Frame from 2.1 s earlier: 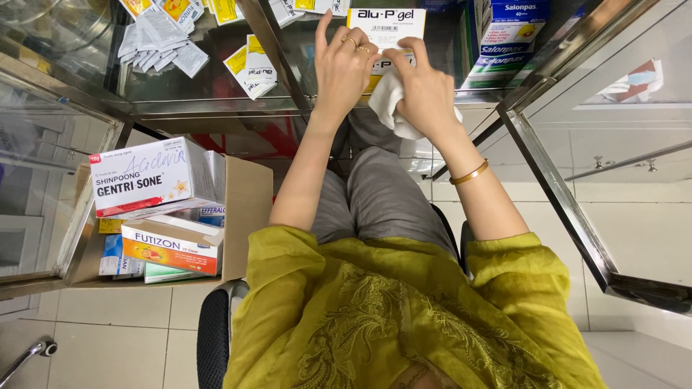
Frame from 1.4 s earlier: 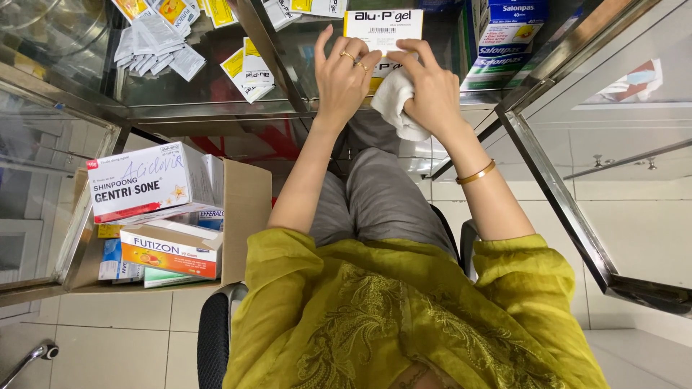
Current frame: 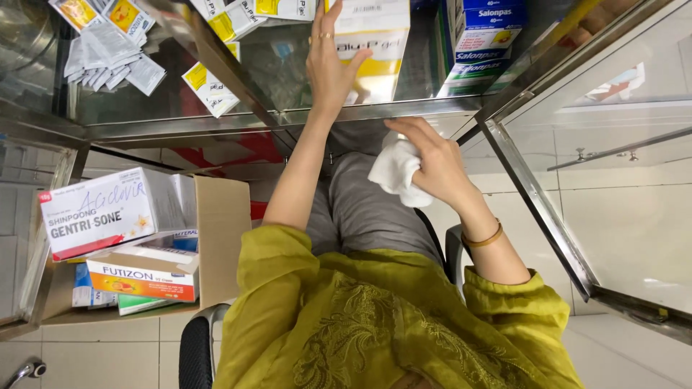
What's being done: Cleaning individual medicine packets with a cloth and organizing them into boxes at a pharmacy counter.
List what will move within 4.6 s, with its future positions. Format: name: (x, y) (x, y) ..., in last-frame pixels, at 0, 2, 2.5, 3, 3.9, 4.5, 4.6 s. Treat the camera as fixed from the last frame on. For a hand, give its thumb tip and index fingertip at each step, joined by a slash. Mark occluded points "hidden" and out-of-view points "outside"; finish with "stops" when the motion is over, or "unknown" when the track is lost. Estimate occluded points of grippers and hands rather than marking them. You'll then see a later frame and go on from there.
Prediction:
white cleaning cloth: (397, 171) (409, 166) (407, 171) (430, 193) (404, 163) stops
closed Alu-P gel box: (372, 35) (403, 0) stops
open Alu-P gel box: hidden hidden (315, 29) (335, 93) (389, 70) (401, 63) (403, 62)
right hand: (411, 160)/(388, 122) (427, 157)/(402, 115) (415, 155)/(400, 118) (415, 170)/(431, 96) (428, 156)/(431, 79) (420, 147)/(404, 112) (420, 146)/(403, 107)

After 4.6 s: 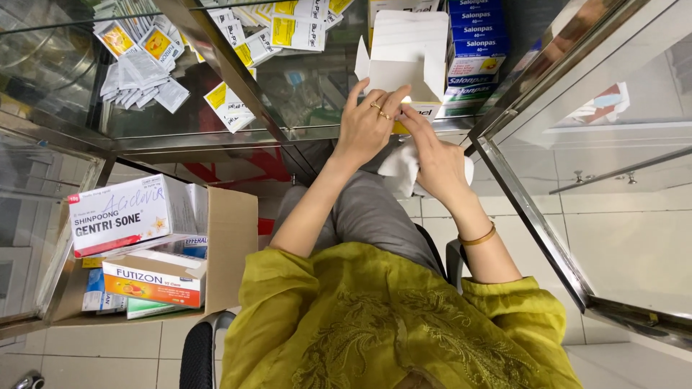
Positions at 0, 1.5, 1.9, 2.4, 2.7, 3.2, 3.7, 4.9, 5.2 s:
white cleaning cloth: (402, 168) (432, 146) (400, 167) (394, 169) (394, 168) (397, 170) (435, 149) (405, 169) (433, 151)
open Alu-P gel box: (404, 79) (408, 92) (380, 97) (370, 101) (372, 99) (372, 101) (364, 92) stops
yellow and white Alu-P gel sachet: (238, 103) (238, 103) (238, 103) (238, 103) (238, 103) (238, 103) (240, 94) (400, 140) (395, 152)
left hand: (393, 107)/(404, 82) (387, 115)/(396, 98) (362, 113)/(356, 101) (359, 109)/(358, 93) (368, 107)/(368, 105) (365, 114)/(348, 88) (240, 102)/(218, 106) (375, 176)/(375, 172) (369, 177)/(372, 174)
right hand: (420, 155)/(404, 118) (453, 141)/(452, 84) (422, 148)/(417, 93) (414, 153)/(406, 100) (414, 155)/(404, 101) (415, 148)/(411, 100) (442, 121)/(471, 93) (393, 163)/(394, 151) (424, 141)/(426, 128)

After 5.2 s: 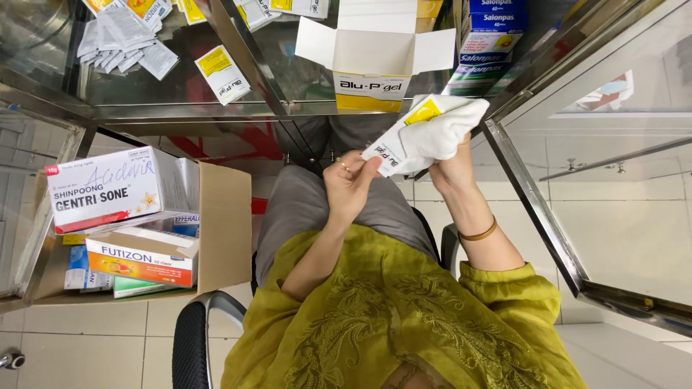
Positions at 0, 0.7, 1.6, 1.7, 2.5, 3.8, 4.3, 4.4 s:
white cleaning cloth: (441, 134) (405, 166) (433, 134) (433, 133) (428, 133) (402, 145) (384, 174) (385, 175)
yellow and white Alu-P gel sachet: (402, 134) (378, 154) (339, 29) (339, 28) (329, 47) hidden hidden hidden
yellow and white Alu-P gel sachet: (223, 75) (223, 75) (223, 75) (223, 75) (223, 75) (348, 166) (355, 151) (353, 148)
left hand: (375, 159)/(377, 157) (375, 140)/(368, 150) (321, 15)/(315, 26) (320, 8)/(315, 26) (336, 41)/(322, 44) (326, 148)/(326, 145) (339, 132)/(338, 131) (332, 128)/(330, 127)
right hand: (433, 123)/(436, 109) (399, 170)/(406, 168) (434, 132)/(435, 122) (430, 131)/(432, 122) (425, 135)/(428, 126) (397, 148)/(392, 135) (378, 176)/(378, 171) (378, 176)/(377, 168)

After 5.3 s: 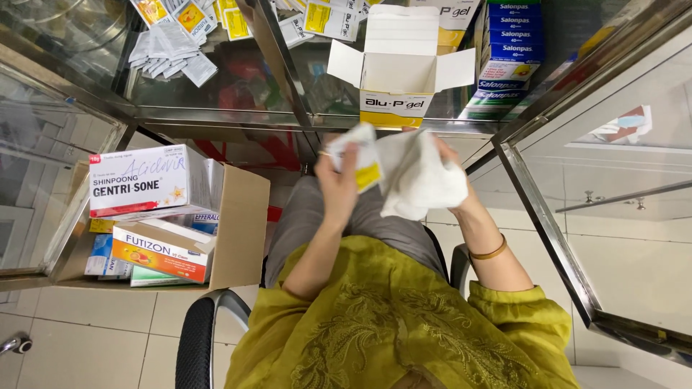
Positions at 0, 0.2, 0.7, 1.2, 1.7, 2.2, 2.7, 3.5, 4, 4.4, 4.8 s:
white cleaning cloth: (422, 176) (411, 200) (430, 181) (409, 188) (431, 170) (435, 169) (438, 171) (425, 187) (434, 189) stops
yellow and white Alu-P gel sachet: (357, 158) (394, 168) (390, 173) (385, 178) (360, 56) (357, 66) hidden hidden hidden hidden hidden
small bunch of Alu-P gel sachets: hidden hidden hidden hidden hidden hidden hidden (354, 13) (349, 42) (343, 71) (330, 95)
left hand: (351, 148)/(356, 144) (402, 160)/(398, 154) (391, 148)/(387, 149) (381, 148)/(374, 155) (327, 38)/(331, 46) (360, 60)/(350, 75) (316, 81)/(317, 94) (336, 51)/outside (347, 52)/(341, 14) (349, 85)/(348, 48) (317, 21)/(296, 10)
right hand: (418, 152)/(412, 138) (400, 176)/(390, 164) (402, 169)/(396, 164) (395, 181)/(388, 172) (417, 165)/(416, 155) (423, 163)/(420, 148) (422, 164)/(420, 152) (413, 187)/(408, 176) (422, 190)/(417, 178) (421, 184)/(418, 173) (423, 183)/(418, 173)

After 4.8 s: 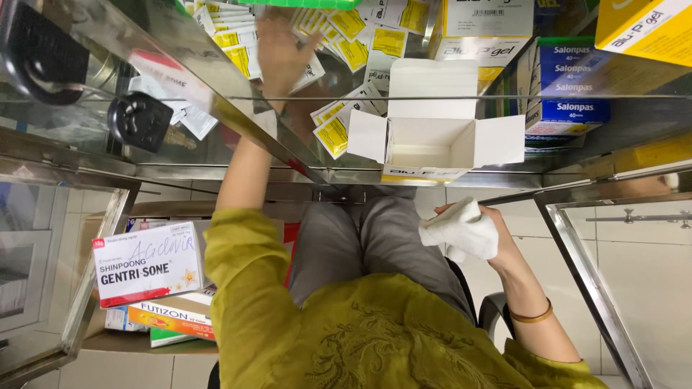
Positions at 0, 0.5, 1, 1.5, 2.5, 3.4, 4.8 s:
white cleaning cloth: (461, 230) (463, 230) (464, 228) (456, 236) (447, 238) (463, 247) (434, 266)
large bunch of Alu-P gel sachets: hidden hidden (313, 40) (299, 116) (279, 200) stops
yellow and white Alu-P gel sachet: hidden hidden hidden hidden (195, 146) (433, 243) (420, 276)
left hand: (320, 35)/(294, 22) (330, 30)/(303, 1) (323, 36)/(309, 29) (271, 126)/(250, 105) (210, 178)/(206, 167) (429, 272)/(425, 265) (411, 265)/(407, 263)
right hand: (448, 229)/(442, 214) (447, 227)/(445, 213) (445, 227)/(445, 211) (440, 232)/(438, 217) (455, 229)/(439, 199) (470, 222)/(459, 216) (426, 265)/(430, 258)

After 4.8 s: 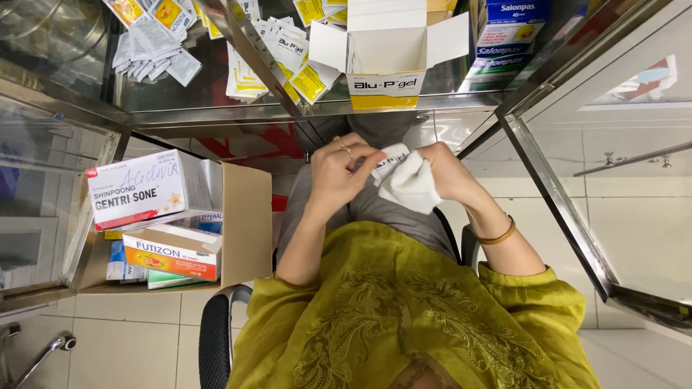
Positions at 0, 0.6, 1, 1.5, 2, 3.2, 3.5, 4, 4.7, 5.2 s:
white cleaning cloth: (411, 182) (444, 148) (432, 152) (430, 151) (424, 153) (413, 145) (414, 165) (437, 180) (420, 168) (411, 146)
open Alu-P gel box: (386, 69) (386, 69) (386, 69) (386, 69) (385, 66) (407, 57) stops
yellow and white Alu-P gel sachet: (389, 163) (335, 46) (350, 50) hidden hidden hidden hidden hidden hidden hidden
yellow and white Alu-P gel sachet: hidden hidden hidden hidden hidden (318, 63) (387, 109) (417, 127) (355, 122) (385, 131)
left hand: (381, 154)/(377, 152) (302, 48)/(306, 53) (344, 38)/(334, 56) (302, 63)/(303, 63) (356, 97)/(349, 83) (309, 82)/(307, 71) (380, 139)/(383, 106) (413, 201)/(410, 145) (344, 139)/(343, 117) (383, 147)/(366, 117)
right hand: (403, 180)/(407, 175) (426, 146)/(425, 137) (423, 144)/(419, 131) (424, 141)/(420, 131) (415, 145)/(406, 136) (413, 134)/(409, 127) (398, 139)/(404, 102) (410, 151)/(437, 113) (416, 157)/(414, 131) (411, 175)/(414, 107)

